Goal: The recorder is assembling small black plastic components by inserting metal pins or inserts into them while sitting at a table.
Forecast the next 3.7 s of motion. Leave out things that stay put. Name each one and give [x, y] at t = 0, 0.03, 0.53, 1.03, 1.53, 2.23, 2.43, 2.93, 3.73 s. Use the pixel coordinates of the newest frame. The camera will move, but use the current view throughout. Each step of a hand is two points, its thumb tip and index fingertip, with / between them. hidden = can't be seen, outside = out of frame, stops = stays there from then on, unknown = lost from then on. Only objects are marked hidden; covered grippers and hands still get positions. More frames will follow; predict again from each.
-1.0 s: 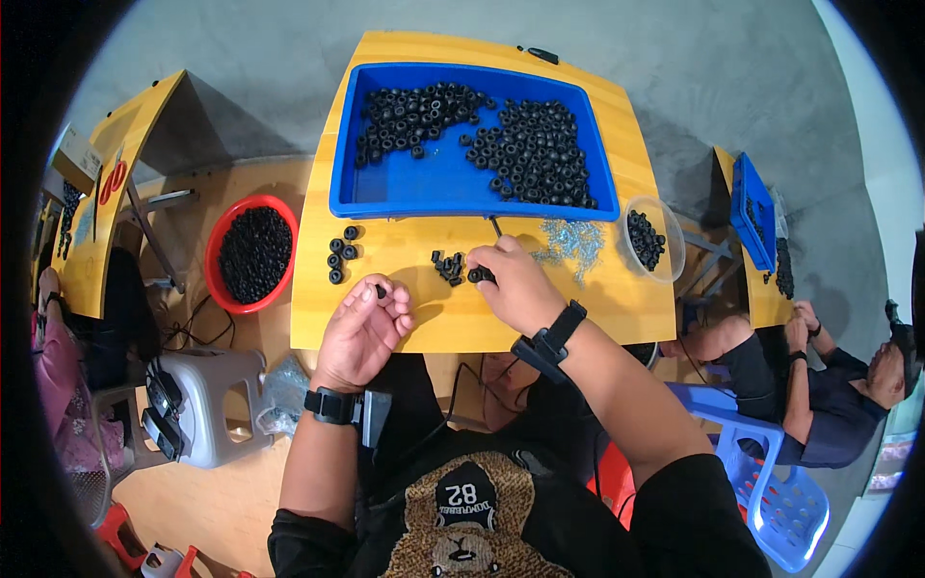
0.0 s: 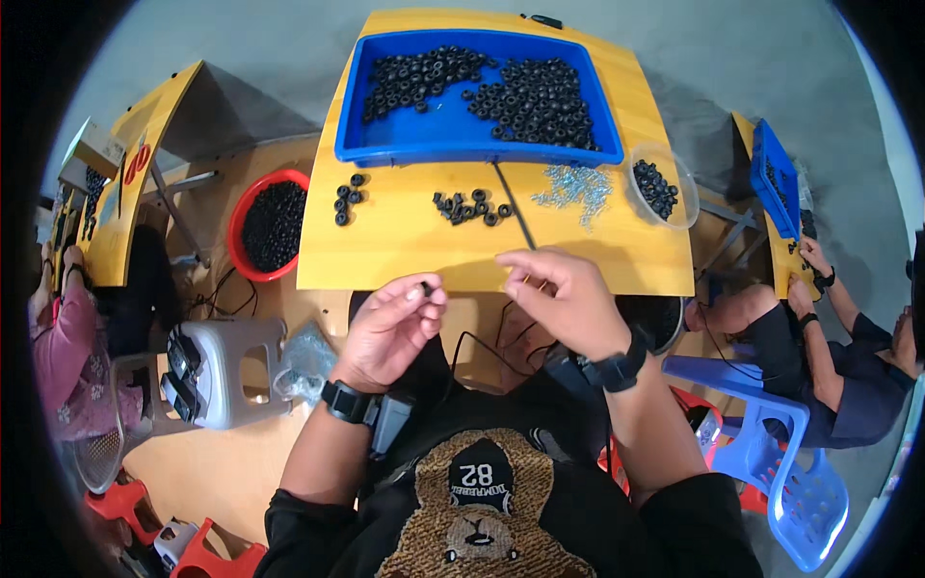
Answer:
small black plastic insert: [426, 289] [436, 292] [478, 335] [506, 291] [538, 236] [515, 240] [498, 244] [491, 231] [489, 230]
black plastic ring: [490, 218] [490, 218] [490, 218] [490, 218] [491, 220] [461, 241] [441, 260] [439, 266] [447, 282]
left hand: [411, 291]/[431, 285] [418, 296]/[439, 289] [460, 328]/[478, 324] [475, 295]/[481, 295] [483, 236]/[489, 213] [454, 247]/[458, 241] [423, 263]/[437, 252] [423, 275]/[441, 250] [445, 295]/[442, 273]
right hand: [511, 293]/[503, 264] [507, 304]/[499, 273] [486, 351]/[479, 324] [511, 305]/[511, 291] [539, 248]/[539, 238] [522, 252]/[517, 243] [507, 251]/[504, 248] [501, 238]/[499, 234] [548, 269]/[546, 251]

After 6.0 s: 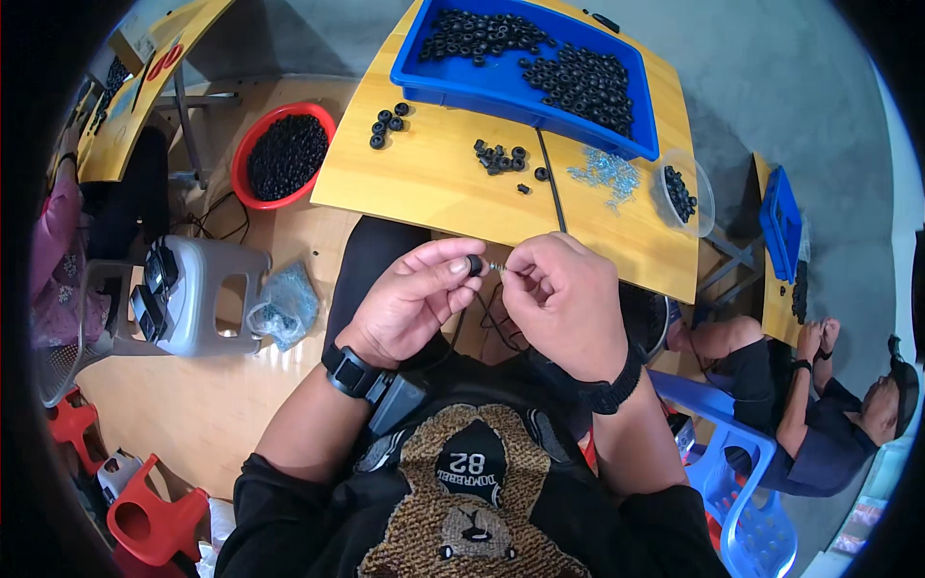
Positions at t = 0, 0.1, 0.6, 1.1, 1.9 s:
black plastic ring: [474, 266] [474, 265] [472, 261] [474, 263] [446, 247]
left hand: [454, 266]/[473, 248] [451, 263]/[472, 248] [450, 262]/[472, 245] [459, 268]/[475, 254] [434, 254]/[449, 242]
right hand: [514, 280]/[520, 275] [509, 281]/[516, 277] [501, 280]/[509, 275] [485, 272]/[495, 271] [457, 313]/[450, 250]

